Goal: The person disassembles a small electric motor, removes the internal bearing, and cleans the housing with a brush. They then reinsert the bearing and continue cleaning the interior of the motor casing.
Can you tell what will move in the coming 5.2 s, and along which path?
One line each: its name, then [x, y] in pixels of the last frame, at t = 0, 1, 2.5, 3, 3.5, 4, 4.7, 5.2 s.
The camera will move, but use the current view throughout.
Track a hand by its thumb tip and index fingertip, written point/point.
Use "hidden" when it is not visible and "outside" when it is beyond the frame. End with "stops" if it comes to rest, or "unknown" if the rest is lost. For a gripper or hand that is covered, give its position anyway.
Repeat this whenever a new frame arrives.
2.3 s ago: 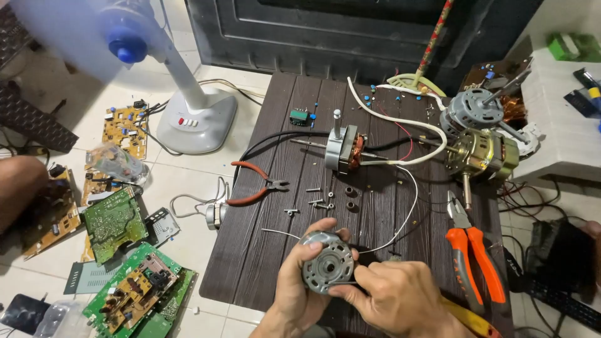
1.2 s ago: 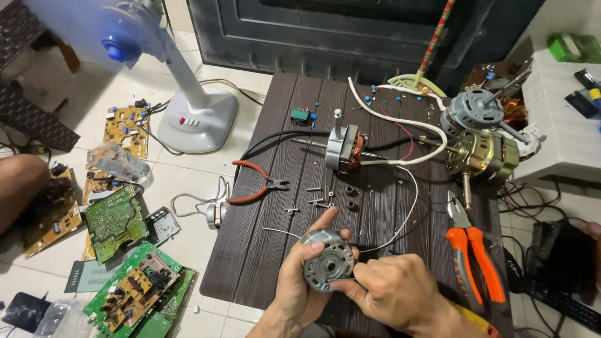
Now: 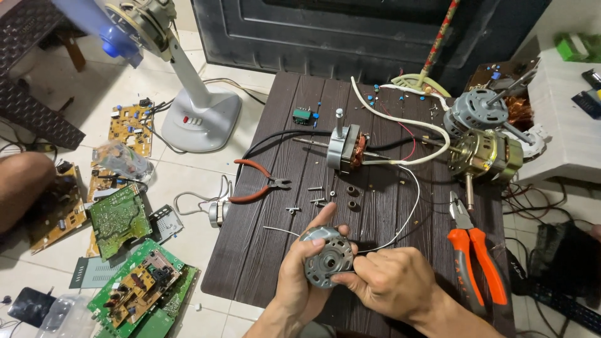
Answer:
grey metal motor end housing: [327, 257] [325, 256] [329, 278] [331, 281] [331, 279] [323, 268] [326, 259] [330, 257]
small red-handled screwdriver: hidden hidden hidden hidden hidden [365, 255] [367, 274] [368, 291]
left hand: [321, 240]/[335, 205] [308, 229]/[330, 213] [322, 238]/[344, 246] [324, 242]/[347, 251] [324, 240]/[345, 249] [304, 236]/[326, 234] [287, 240]/[319, 210] [299, 244]/[323, 215]
right hand: [336, 279]/[371, 281] [337, 269]/[367, 275] [341, 263]/[368, 267] [341, 264]/[370, 270] [341, 265]/[371, 272] [362, 260]/[384, 277] [331, 285]/[339, 248] [335, 290]/[345, 245]

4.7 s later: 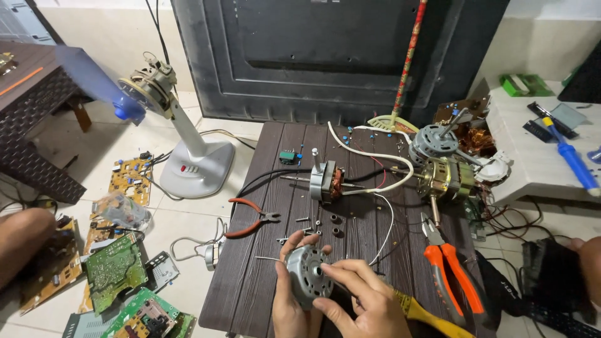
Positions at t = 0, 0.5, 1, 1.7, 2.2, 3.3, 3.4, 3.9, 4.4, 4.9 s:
grey metal motor end housing: [309, 275] [311, 272] [316, 275] [313, 283] [310, 276] [340, 296] [332, 300] [335, 290] stops
round metal bearing retainer: hidden hidden hidden hidden hidden [291, 281] [282, 280] [283, 279] [295, 278] [299, 266]
small red-handled screwdriver: [347, 288] [348, 301] [347, 295] hidden hidden [374, 298] [370, 298] [372, 295] hidden hidden
left hand: [275, 263]/[303, 235] [285, 264]/[305, 238] [290, 258]/[309, 239] [301, 265]/[315, 245] [295, 255]/[305, 246] [300, 302]/[298, 253] [292, 295]/[290, 254] [298, 291]/[289, 252] [306, 294]/[290, 247] [306, 282]/[296, 247]
right hand: [316, 300]/[322, 267] [319, 302]/[325, 262] [319, 301]/[327, 261] [317, 314]/[346, 297] [309, 308]/[346, 292] [343, 333]/[340, 270] [338, 336]/[329, 272] [357, 318]/[342, 254] [391, 270]/[389, 246] [346, 246]/[336, 226]

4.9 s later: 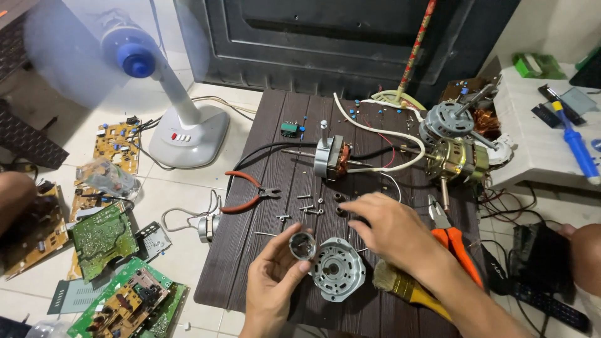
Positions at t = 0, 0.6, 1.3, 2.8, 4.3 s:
small dark bushing bearing: [341, 212] [334, 252] hidden hidden hidden
left hand: [309, 263]/[299, 226] [299, 255]/[287, 226] [306, 260]/[294, 231] [307, 261]/[296, 231] [311, 271]/[306, 237]
right hand: [351, 226]/[341, 205] [332, 263]/[331, 250] [336, 262]/[334, 251] [338, 273]/[339, 267] [319, 275]/[308, 250]

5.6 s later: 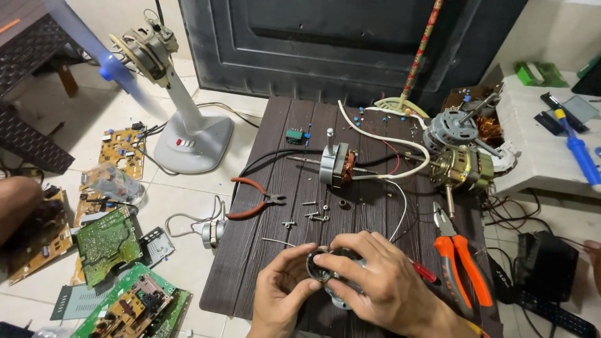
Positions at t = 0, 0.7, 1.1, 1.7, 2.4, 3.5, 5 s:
grey metal motor end housing: [344, 281] [344, 281] [344, 281] [345, 274] [348, 274] [356, 273] [359, 266]
round metal bearing retainer: [320, 266] [346, 271] [341, 269] [346, 271] [348, 272] hidden [358, 264]
left hand: [321, 280]/[315, 247] [335, 275]/[333, 259] [335, 279]/[334, 264] [338, 280]/[329, 259] [334, 274]/[334, 252] [356, 283]/[348, 249] [359, 297]/[349, 239]
right hand: [327, 279]/[319, 259] [358, 279]/[349, 265] [350, 275]/[343, 253] [345, 287]/[346, 260] [347, 287]/[349, 259] [361, 284]/[373, 266] [361, 279]/[365, 250]

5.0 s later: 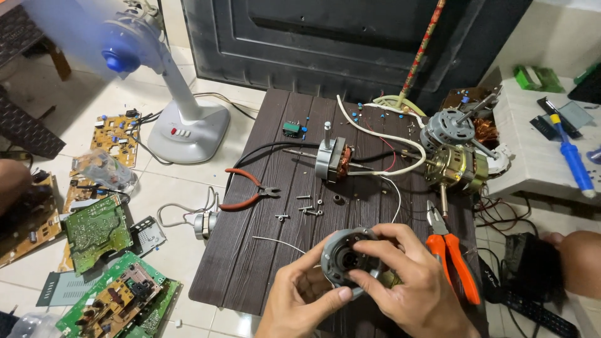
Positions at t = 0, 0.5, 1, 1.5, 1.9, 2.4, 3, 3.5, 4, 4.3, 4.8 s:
grey metal motor end housing: [351, 261] [344, 269] [344, 266] [347, 272] [346, 275] [329, 267] [350, 279] [345, 278] [351, 273] stops
round metal bearing retainer: [350, 259] [341, 264] [342, 262] [346, 268] [347, 272] [329, 264] hidden hidden hidden hidden hidden
left hand: [349, 292]/[342, 234] [342, 265]/[344, 252] [342, 263]/[345, 249] [350, 270]/[350, 256] [352, 276]/[351, 254] [334, 271]/[324, 247] [349, 282]/[348, 261] [340, 281]/[336, 252] [336, 282]/[333, 247] [340, 282]/[335, 249] [332, 280]/[340, 252]
right hand: [352, 274]/[358, 246] [345, 280]/[345, 250] [356, 255]/[343, 250] [353, 263]/[350, 259] [352, 267]/[351, 262] [350, 284]/[348, 231] [371, 286]/[366, 260] [365, 284]/[388, 266] [364, 270]/[369, 267] [363, 269]/[368, 268] [361, 270]/[367, 277]

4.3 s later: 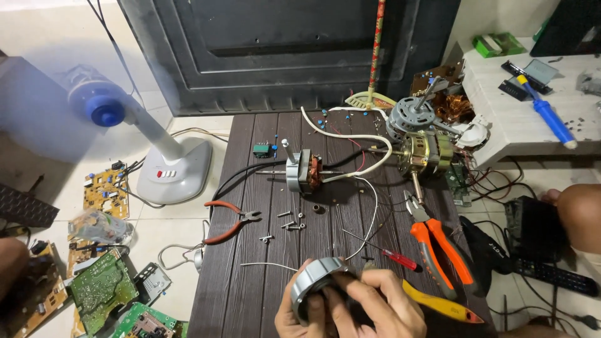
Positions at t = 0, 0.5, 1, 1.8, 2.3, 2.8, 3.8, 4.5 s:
grey metal motor end housing: [321, 288] [323, 288] [322, 287] [326, 288] [326, 293] [327, 292] [332, 293] [334, 290]
left hand: [317, 296]/[311, 263] [308, 296]/[317, 264] [308, 292]/[318, 269] [326, 298]/[327, 269] [307, 294]/[328, 274] [317, 297]/[327, 271] [296, 295]/[336, 265] [304, 297]/[341, 265]
right hand: [330, 280]/[335, 278] [328, 282]/[336, 287] [340, 292]/[341, 291] [341, 280]/[344, 278] [348, 292]/[347, 293] [347, 290]/[348, 287] [345, 287]/[344, 283] [348, 282]/[348, 276]

